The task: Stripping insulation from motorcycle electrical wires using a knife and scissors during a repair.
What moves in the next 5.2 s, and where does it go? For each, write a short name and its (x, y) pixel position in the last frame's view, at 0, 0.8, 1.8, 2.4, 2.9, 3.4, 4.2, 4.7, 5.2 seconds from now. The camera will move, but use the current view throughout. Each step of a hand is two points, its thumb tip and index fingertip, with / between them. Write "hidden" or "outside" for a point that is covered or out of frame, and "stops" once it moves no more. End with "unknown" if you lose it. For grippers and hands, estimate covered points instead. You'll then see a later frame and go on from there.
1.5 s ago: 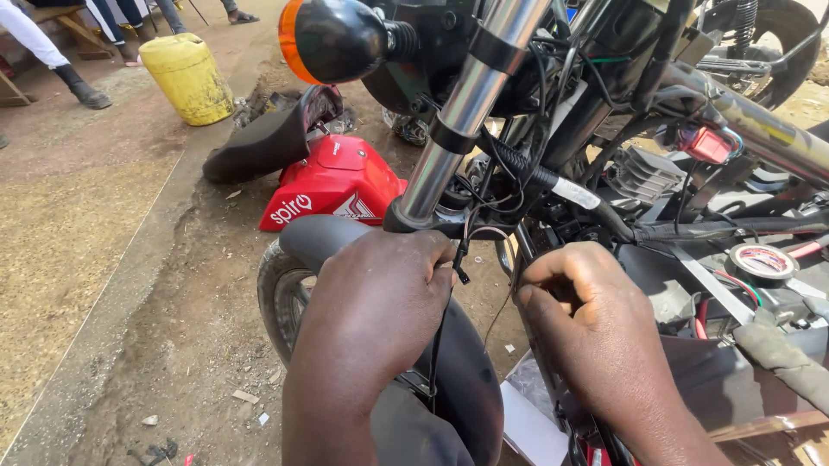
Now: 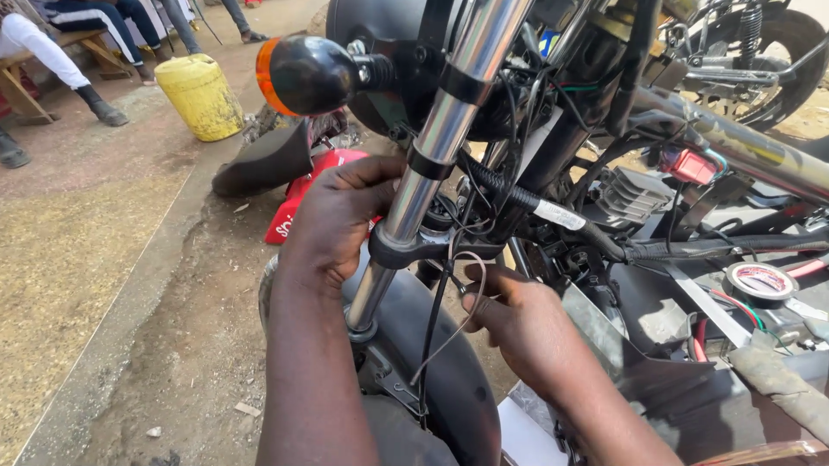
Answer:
knife with wrapped handle: (751, 352) (751, 352) (751, 352) (751, 352) (751, 352) (751, 352) (738, 337) (673, 282) (567, 193)
thin black electrical cable: (456, 259) (568, 178) (598, 140) (606, 198) (561, 219) (541, 171) (542, 269) (545, 161) (542, 152)
left hand: (405, 186)/(412, 167) (405, 175)/(411, 159) (488, 201)/(464, 214) (554, 170)/(540, 249) (538, 155)/(549, 158) (557, 168)/(552, 166) (541, 191)/(544, 155) (553, 182)/(563, 144) (547, 198)/(562, 170)
right hand: (465, 300)/(459, 287) (584, 214)/(580, 195) (692, 169)/(656, 158) (674, 226)/(621, 210) (617, 245)/(584, 238) (589, 211)/(566, 207) (755, 389)/(764, 344) unknown

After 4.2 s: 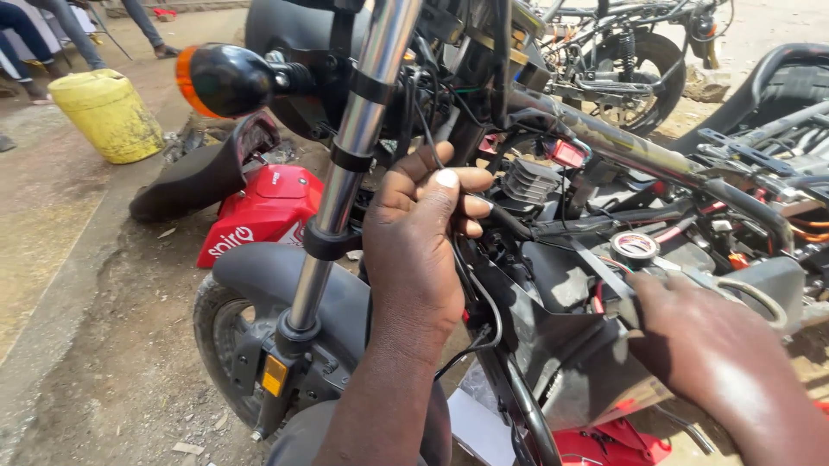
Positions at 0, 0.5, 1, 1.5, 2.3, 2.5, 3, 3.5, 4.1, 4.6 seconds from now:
knife with wrapped handle: (622, 293) (563, 248) (452, 163) (426, 149) (421, 149) (421, 148) (482, 126) (438, 109) (458, 116) (426, 158)
thin black electrical cable: (456, 246) (448, 154) (443, 145) (445, 143) (442, 146) (439, 144) (430, 157) (442, 132) (425, 139) (431, 135)
left hand: (448, 178)/(448, 149) (455, 170)/(462, 139) (450, 182)/(462, 159) (459, 182)/(457, 152) (458, 180)/(450, 151) (452, 179)/(450, 158) (438, 170)/(429, 142) (434, 160)/(436, 134) (413, 163)/(415, 148) (408, 170)/(431, 161)

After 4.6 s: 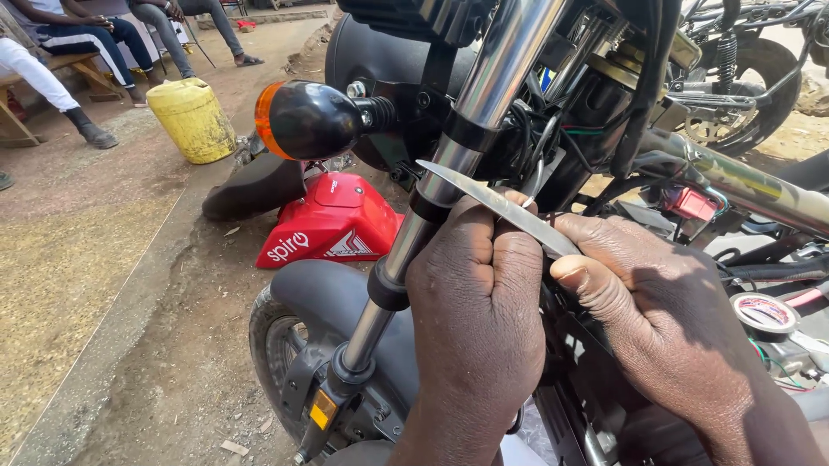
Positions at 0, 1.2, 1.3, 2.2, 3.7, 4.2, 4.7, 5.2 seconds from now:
knife with wrapped handle: (544, 234) (554, 224) (552, 222) (561, 222) (564, 168) (582, 141) (581, 193) (547, 157)
thin black electrical cable: (535, 188) (542, 186) (539, 185) (535, 185) (527, 197) (516, 195) (509, 187) (515, 200)
left hand: (504, 229)/(530, 217) (552, 245)/(552, 209) (551, 244)/(550, 211) (524, 229)/(549, 200) (509, 218)/(523, 239) (494, 219)/(515, 210) (491, 202)/(521, 183) (494, 211)/(523, 188)
right hand: (574, 268)/(550, 232) (579, 253)/(567, 196) (578, 252)/(568, 194) (577, 242)/(559, 207) (562, 193)/(545, 186) (568, 164)/(555, 164) (569, 218)/(550, 220) (542, 186)/(550, 231)

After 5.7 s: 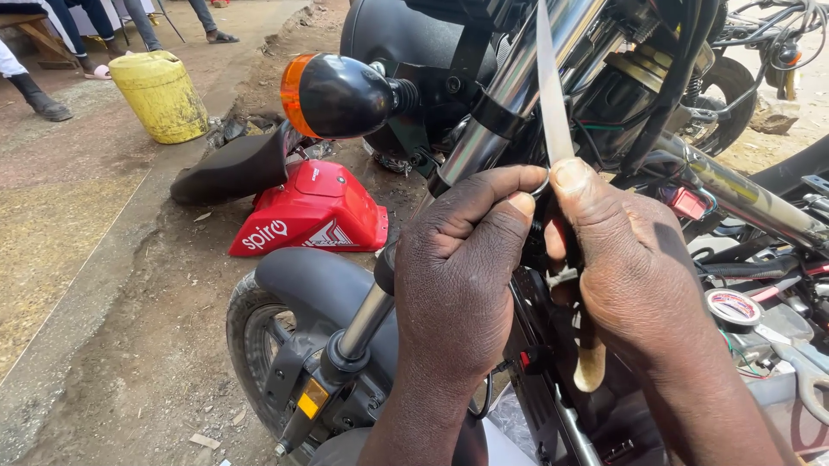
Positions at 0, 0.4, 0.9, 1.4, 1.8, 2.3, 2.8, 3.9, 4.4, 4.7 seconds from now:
knife with wrapped handle: (561, 149) (607, 264) (644, 261) (578, 215) (560, 210) (555, 201) (576, 198) (624, 123) (633, 224) (619, 149)
thin black electrical cable: (541, 188) (528, 189) (542, 236) (547, 186) (555, 185) (546, 181) (542, 171) (541, 183) (535, 188) (537, 190)
left hand: (519, 199)/(550, 186) (513, 214)/(517, 194) (547, 213)/(570, 214) (552, 224)/(566, 216) (585, 234)/(578, 206) (579, 226)/(571, 206) (527, 206)/(536, 245) (514, 224)/(552, 182) (522, 209)/(545, 205) (536, 210)/(538, 211)
right hand: (568, 168)/(555, 262) (586, 298)/(569, 298) (630, 295)/(600, 287) (616, 247)/(622, 261) (595, 238)/(580, 226) (609, 228)/(588, 212) (625, 238)/(593, 207) (577, 133)/(572, 158) (584, 254)/(569, 224) (553, 187)/(542, 194)

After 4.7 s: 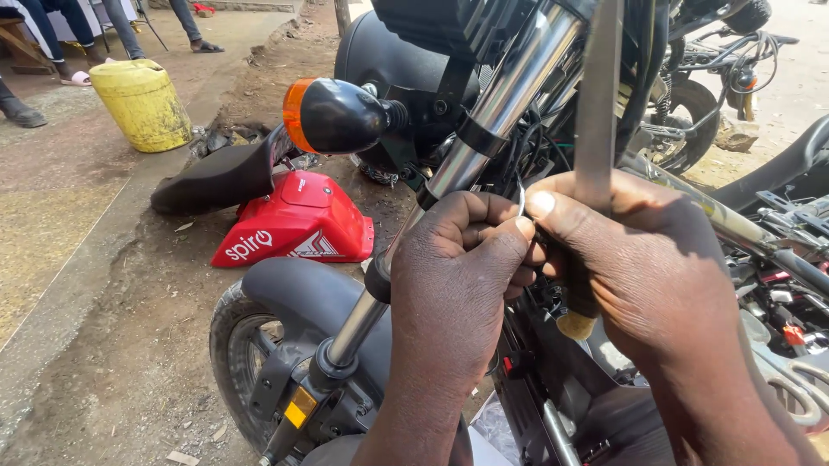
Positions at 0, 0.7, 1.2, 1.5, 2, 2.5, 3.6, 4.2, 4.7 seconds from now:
knife with wrapped handle: (593, 168) (588, 170) (586, 176) (566, 187) (540, 217) (539, 217) (531, 232) (541, 219) (544, 222)
thin black electrical cable: (522, 203) (517, 207) (527, 198) (529, 199) (535, 193) (536, 194) (516, 203) (526, 196) (501, 233)
left hand: (521, 221)/(523, 223) (511, 223)/(515, 230) (521, 214)/(525, 209) (515, 215)/(528, 211) (534, 235)/(534, 197) (542, 230)/(531, 192) (497, 242)/(508, 209) (527, 233)/(524, 199) (534, 233)/(527, 219)
right hand: (536, 201)/(526, 207) (526, 200)/(523, 218) (532, 193)/(532, 218) (585, 233)/(554, 229) (567, 259)/(565, 237) (577, 258)/(575, 214) (571, 277)/(547, 235) (571, 243)/(567, 212) (580, 247)/(580, 228)

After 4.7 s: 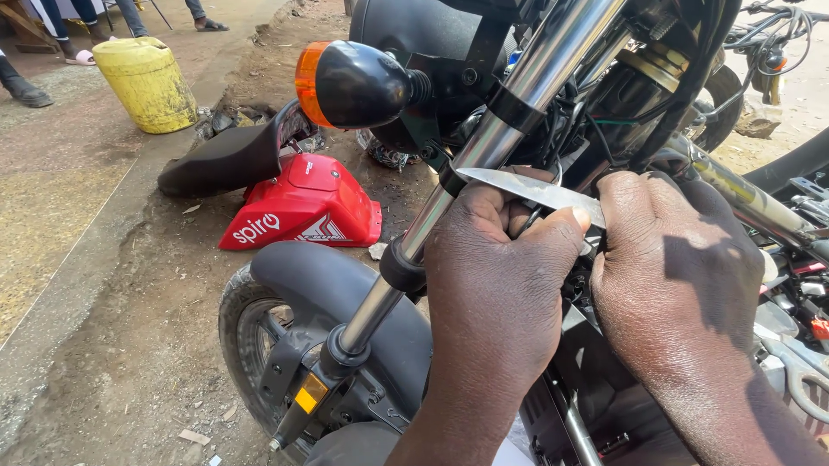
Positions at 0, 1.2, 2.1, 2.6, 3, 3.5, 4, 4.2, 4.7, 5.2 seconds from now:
knife with wrapped handle: (575, 205) (663, 159) (572, 213) (573, 208) (580, 194) (553, 217) (602, 199) (661, 199) (656, 196) (568, 214)
thin black electrical cable: (535, 215) (562, 178) (575, 175) (585, 173) (556, 183) (559, 178) (549, 182) (552, 177) (555, 166) (559, 177)
left hand: (573, 215)/(564, 200) (535, 196)/(545, 170) (567, 200)/(571, 191) (596, 218)/(586, 186) (574, 198)/(560, 196) (551, 205)/(553, 179) (550, 198)/(544, 193) (544, 198)/(544, 187) (553, 183)/(550, 178) (547, 204)/(556, 190)
right hand: (615, 232)/(616, 212) (582, 171)/(569, 186) (617, 252)/(593, 222) (616, 238)/(592, 228) (620, 235)/(609, 223) (599, 255)/(583, 247) (602, 236)/(574, 231) (595, 216)/(567, 189) (593, 223)/(540, 184) (607, 247)/(567, 212)

